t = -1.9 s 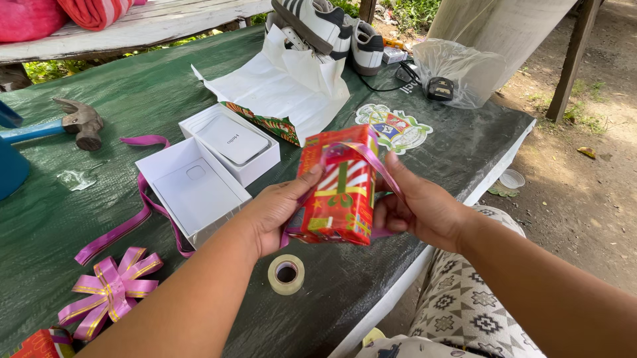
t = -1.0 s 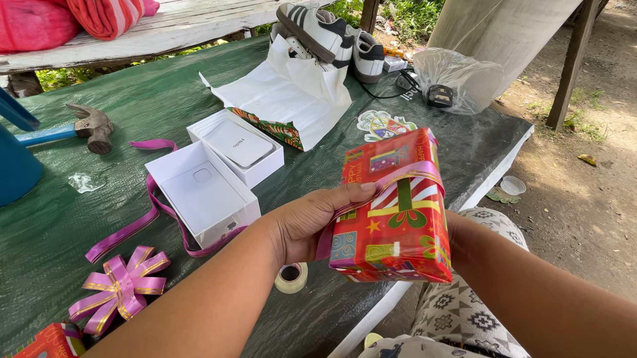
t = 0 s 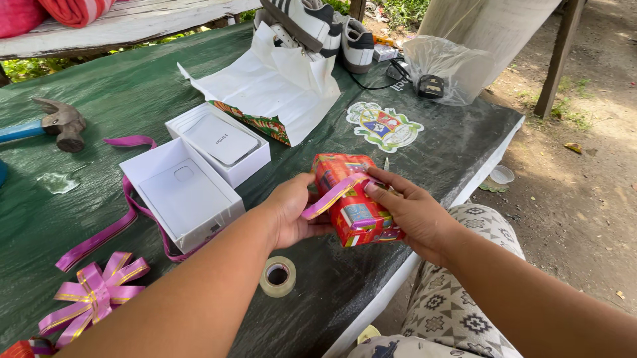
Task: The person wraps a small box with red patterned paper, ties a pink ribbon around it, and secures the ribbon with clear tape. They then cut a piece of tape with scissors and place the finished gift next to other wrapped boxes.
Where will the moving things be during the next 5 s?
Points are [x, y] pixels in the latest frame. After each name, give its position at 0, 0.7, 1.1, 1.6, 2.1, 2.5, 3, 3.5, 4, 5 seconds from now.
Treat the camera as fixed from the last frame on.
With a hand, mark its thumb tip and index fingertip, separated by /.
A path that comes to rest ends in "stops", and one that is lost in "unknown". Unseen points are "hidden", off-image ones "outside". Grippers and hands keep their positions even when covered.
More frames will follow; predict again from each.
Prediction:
small box wrapped in red patterned paper: [356, 199] [354, 201] [337, 211] [332, 220] [333, 218] [333, 218] [334, 222] [335, 220] stops
short pink ribbon with gold edges: [338, 192] [354, 199] [336, 200] [331, 209] [338, 206] [337, 201] [343, 193] [349, 188] [355, 188] [341, 179]
left hand: [315, 173]/[339, 193] [300, 213]/[301, 210] [304, 205]/[291, 183] [317, 206]/[318, 187] [315, 223]/[327, 206] [314, 222]/[323, 202] [327, 210]/[332, 186] [336, 193]/[338, 181] [342, 194]/[338, 189] [323, 180]/[328, 172]
right hand: [369, 184]/[364, 173] [380, 193]/[370, 180] [364, 199]/[358, 184] [358, 203]/[352, 192] [359, 200]/[354, 191] [360, 196]/[357, 187] [357, 198]/[351, 193] [363, 203]/[358, 200] [362, 200]/[365, 191] [356, 193]/[349, 193]

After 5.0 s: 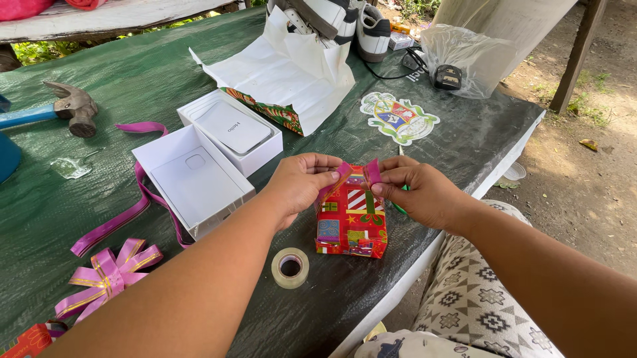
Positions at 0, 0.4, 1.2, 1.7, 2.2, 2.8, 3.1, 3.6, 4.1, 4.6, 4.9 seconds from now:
short pink ribbon with gold edges: [356, 174] [362, 172] [370, 184] [361, 186] [350, 187] [347, 186] [346, 185] [349, 188] stops
left hand: [338, 175]/[343, 167] [343, 171]/[344, 161] [359, 185]/[358, 177] [326, 170]/[324, 166] [330, 199]/[332, 187] [336, 206]/[343, 200] [341, 205]/[339, 202] [336, 203]/[327, 184] [337, 204]/[335, 201] [342, 197]/[336, 198] [343, 195]/[332, 196]

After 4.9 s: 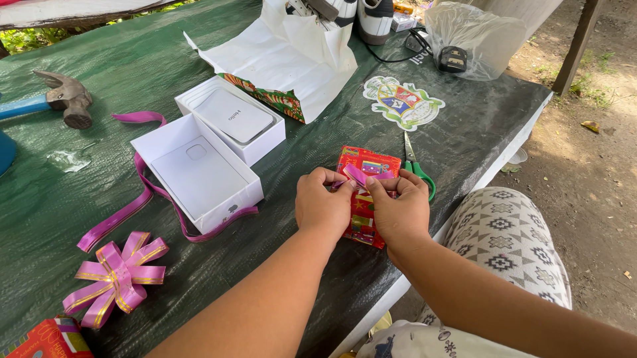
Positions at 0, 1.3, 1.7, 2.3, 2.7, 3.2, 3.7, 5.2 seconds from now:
short pink ribbon with gold edges: [361, 178] [368, 182] [367, 181] [368, 178] [359, 177] [360, 179] [363, 174] [376, 185]
left hand: [353, 183]/[342, 185] [355, 176]/[349, 176] [354, 176]/[343, 177] [354, 178]/[320, 154] [350, 171]/[316, 156] [314, 171]/[301, 157] [318, 194]/[308, 182] [355, 176]/[345, 159]
right hand: [370, 178]/[373, 188] [388, 176]/[393, 183] [386, 179]/[394, 185] [404, 201]/[371, 187] [400, 200]/[369, 183] [400, 203]/[370, 187] [410, 199]/[377, 180] [400, 200]/[392, 169]

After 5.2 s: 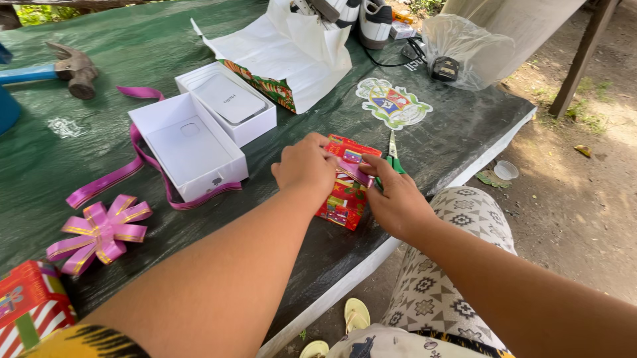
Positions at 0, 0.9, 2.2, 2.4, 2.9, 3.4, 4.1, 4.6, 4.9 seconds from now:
small box wrapped in red patterned paper: [345, 182] [342, 167] [210, 258] [230, 246] [230, 252] [236, 248] stops
short pink ribbon with gold edges: [352, 171] [345, 158] [208, 242] [228, 229] stops
roll of clear tape: [279, 229] [279, 229] [301, 211] [310, 196] stops
left hand: [334, 161]/[327, 146] [331, 144]/[330, 156] [175, 249]/[186, 255] [198, 237]/[204, 243] [196, 245]/[170, 234] [210, 247]/[203, 233] [212, 247]/[191, 240] [208, 243]/[195, 243] [189, 234]/[186, 228]
right hand: [371, 186]/[368, 157] [393, 137]/[376, 138] [287, 208]/[284, 202] [252, 209]/[257, 213] [246, 217]/[253, 219] [246, 215]/[251, 217] [248, 215]/[254, 217] [249, 217]/[255, 216] [255, 213]/[261, 212]

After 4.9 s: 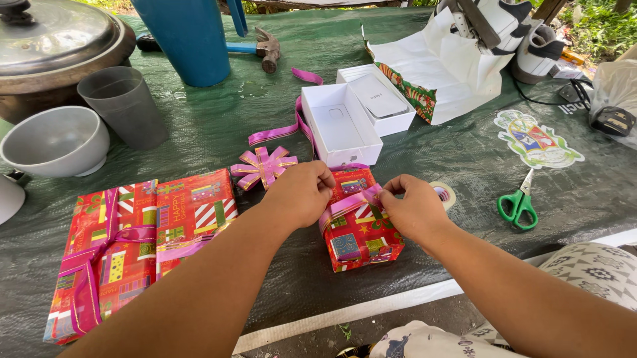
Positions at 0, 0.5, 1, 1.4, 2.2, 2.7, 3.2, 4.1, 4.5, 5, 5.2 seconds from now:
small box wrapped in red patterned paper: [358, 218] [359, 219] [368, 210] [367, 222] [367, 221] [369, 222] [370, 213] [366, 208] stops
short pink ribbon with gold edges: [355, 201] [361, 198] [365, 195] [362, 202] [363, 203] [369, 207] [368, 195] [366, 191] stops
left hand: [331, 191]/[329, 186] [349, 191]/[338, 197] [343, 202]/[333, 207] [342, 200]/[326, 207] [338, 207]/[325, 211] [346, 212]/[333, 217] [345, 199]/[336, 201] [340, 188]/[333, 189] stops
right hand: [382, 195]/[385, 197] [382, 196]/[388, 197] [384, 186]/[386, 186] [384, 195]/[389, 196] [382, 197]/[387, 193] [391, 199]/[396, 199] [394, 187]/[396, 187] [386, 185]/[391, 187] stops

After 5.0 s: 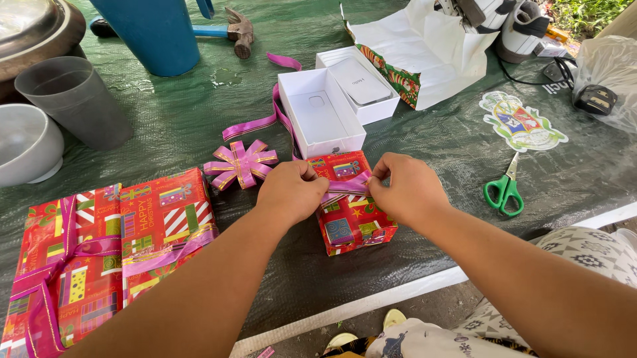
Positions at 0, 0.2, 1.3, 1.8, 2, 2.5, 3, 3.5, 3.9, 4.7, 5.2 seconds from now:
short pink ribbon with gold edges: [348, 187] [349, 187] [359, 187] [364, 189] stops
small piece of clear tape: hidden hidden hidden hidden hidden [357, 145] [354, 144] [358, 143] [365, 143] [370, 181] [379, 182]
left hand: [324, 183]/[315, 190] [324, 184]/[316, 189] [334, 217]/[343, 204] [339, 214]/[349, 202] [338, 217]/[351, 200] [339, 225]/[357, 199] [339, 235]/[357, 200] [338, 226]/[357, 197] [337, 225]/[357, 198] [337, 224]/[353, 194] [337, 222]/[351, 200]
right hand: [372, 181]/[380, 179] [374, 182]/[381, 179] [373, 184]/[381, 185] [381, 181]/[385, 188] [385, 167]/[387, 172] [360, 143]/[365, 155] [360, 139]/[364, 150] [363, 137]/[363, 144] [374, 141]/[374, 146] [381, 182]/[376, 179] [385, 185]/[385, 191]

